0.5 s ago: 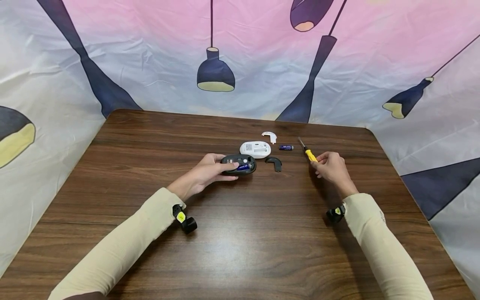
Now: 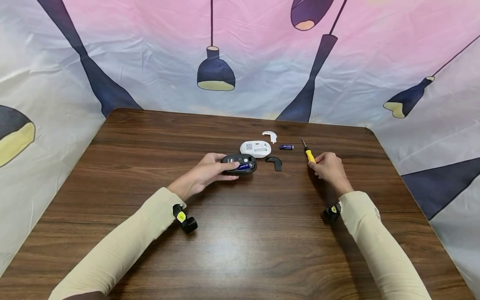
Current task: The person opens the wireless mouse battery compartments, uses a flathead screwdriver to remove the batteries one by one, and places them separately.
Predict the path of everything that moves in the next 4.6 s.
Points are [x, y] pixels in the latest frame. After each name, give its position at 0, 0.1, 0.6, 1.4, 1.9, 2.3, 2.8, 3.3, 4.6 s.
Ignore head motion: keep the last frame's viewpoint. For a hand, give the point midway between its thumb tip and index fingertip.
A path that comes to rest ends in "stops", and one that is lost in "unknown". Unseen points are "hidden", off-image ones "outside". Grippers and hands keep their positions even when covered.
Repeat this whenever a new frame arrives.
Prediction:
right hand: [308, 164] [307, 165] [306, 165] [284, 163] [258, 166] [250, 167] stops

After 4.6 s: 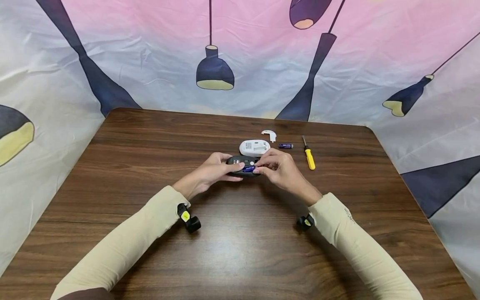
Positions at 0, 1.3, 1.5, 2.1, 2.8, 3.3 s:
blue AA battery: [249, 169] [275, 161] [282, 161] [292, 162] stops
right hand: [249, 169] [276, 160] [283, 160] [292, 160] stops

